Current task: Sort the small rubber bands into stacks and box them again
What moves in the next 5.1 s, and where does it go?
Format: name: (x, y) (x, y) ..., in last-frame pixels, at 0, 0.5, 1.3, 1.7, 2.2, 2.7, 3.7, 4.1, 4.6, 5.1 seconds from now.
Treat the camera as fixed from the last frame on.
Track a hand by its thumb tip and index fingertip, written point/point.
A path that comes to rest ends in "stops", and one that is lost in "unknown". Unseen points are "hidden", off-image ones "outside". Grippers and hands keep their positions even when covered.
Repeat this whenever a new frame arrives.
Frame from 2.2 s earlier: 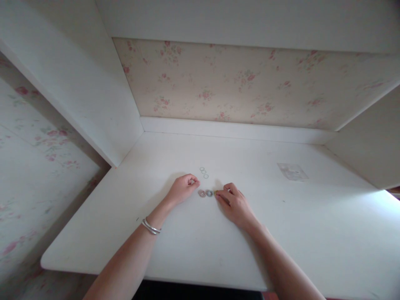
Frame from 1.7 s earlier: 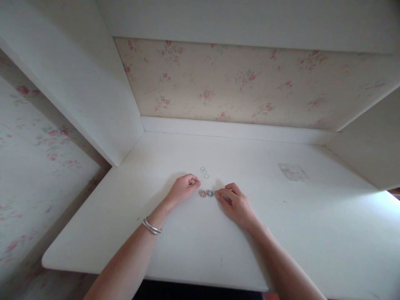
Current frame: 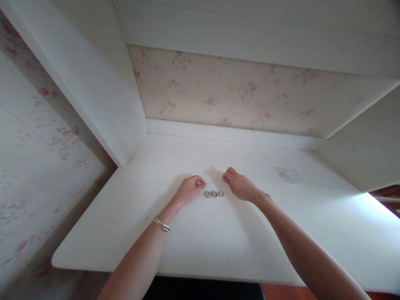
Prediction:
green rubber band: (223, 179) (228, 193) (228, 193) (228, 193) hidden hidden hidden hidden hidden hidden
green rubber band: (208, 173) (208, 173) (208, 173) (209, 174) (231, 191) (231, 195) (228, 193) stops
left hand: (205, 183)/(205, 185) (205, 184)/(204, 185) (209, 182)/(208, 184) (212, 174)/(210, 175) (232, 190)/(231, 192) (232, 193)/(231, 196) (206, 184)/(204, 187) stops
right hand: (225, 179)/(224, 181) (231, 194)/(231, 197) (243, 187)/(241, 192) (247, 184)/(243, 188) (249, 184)/(244, 186) (249, 184)/(243, 186) (233, 195)/(228, 194) stops

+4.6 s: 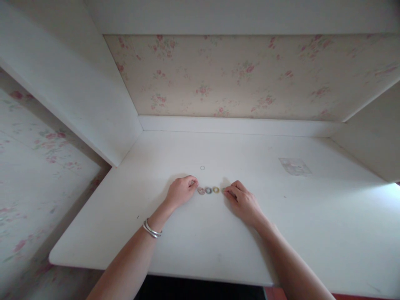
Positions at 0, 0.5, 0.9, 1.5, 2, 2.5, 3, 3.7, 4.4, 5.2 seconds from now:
green rubber band: (202, 167) (202, 167) (202, 167) (202, 167) (205, 169) (222, 186) (222, 190) stops
clear plastic compartment box: (294, 167) (294, 167) (294, 167) (294, 167) (294, 167) (294, 167) (294, 167) (296, 167) (253, 167) (203, 168)
clear plastic lid: (295, 165) (295, 165) (295, 165) (295, 165) (295, 165) (295, 165) (295, 165) (297, 165) (254, 165) (203, 165)
left hand: (197, 182)/(197, 184) (197, 183)/(197, 184) (197, 183)/(197, 184) (197, 182)/(198, 183) (195, 182)/(196, 183) (196, 183)/(197, 184) (196, 183)/(197, 184) (196, 183)/(197, 184) (195, 182)/(197, 182) (200, 182)/(191, 165)
right hand: (228, 192)/(224, 193) (227, 193)/(223, 193) (227, 193)/(221, 191) (220, 181)/(217, 179) (205, 171)/(204, 173) (226, 186)/(222, 189) (225, 191)/(223, 194) (290, 168)/(307, 161) unknown

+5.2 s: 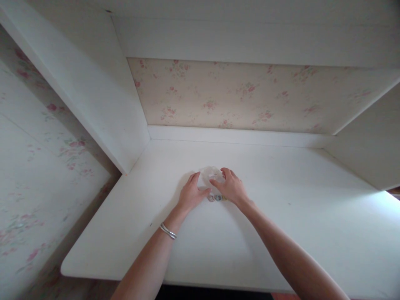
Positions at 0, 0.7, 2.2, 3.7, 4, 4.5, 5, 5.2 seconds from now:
clear plastic compartment box: (211, 176) (211, 178) (212, 179) (216, 183) stops
clear plastic lid: (211, 173) (211, 175) (229, 165) (251, 179) stops
left hand: (210, 189)/(201, 172) (208, 186)/(205, 168) (212, 189)/(205, 170) (213, 189)/(212, 177) (212, 192)/(211, 193) (214, 202)/(215, 201) stops
right hand: (213, 179)/(220, 170) (210, 183)/(215, 179) (232, 169)/(231, 169) (229, 185)/(223, 180) (230, 185)/(224, 182) (233, 181)/(228, 179) stops

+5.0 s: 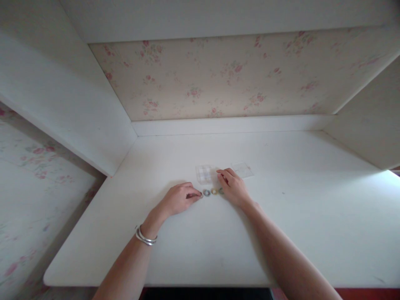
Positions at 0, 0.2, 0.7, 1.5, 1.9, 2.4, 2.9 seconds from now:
pink rubber band: (201, 195) (201, 194) (198, 174) (201, 171) stops
stack of pink rubber bands: (199, 195) (199, 195) (199, 195) (199, 195) (198, 194) (198, 194) (210, 176)
left hand: (200, 197)/(202, 197) (200, 196)/(202, 198) (196, 176)/(197, 176) (190, 174)/(191, 173) (193, 185)/(196, 185) (192, 186)/(195, 186) (199, 199)/(201, 198)
right hand: (221, 175)/(216, 173) (220, 175)/(216, 173) (221, 175)/(216, 172) (221, 176)/(216, 174) (202, 197)/(199, 197) (201, 195)/(198, 196) (210, 178)/(208, 177)

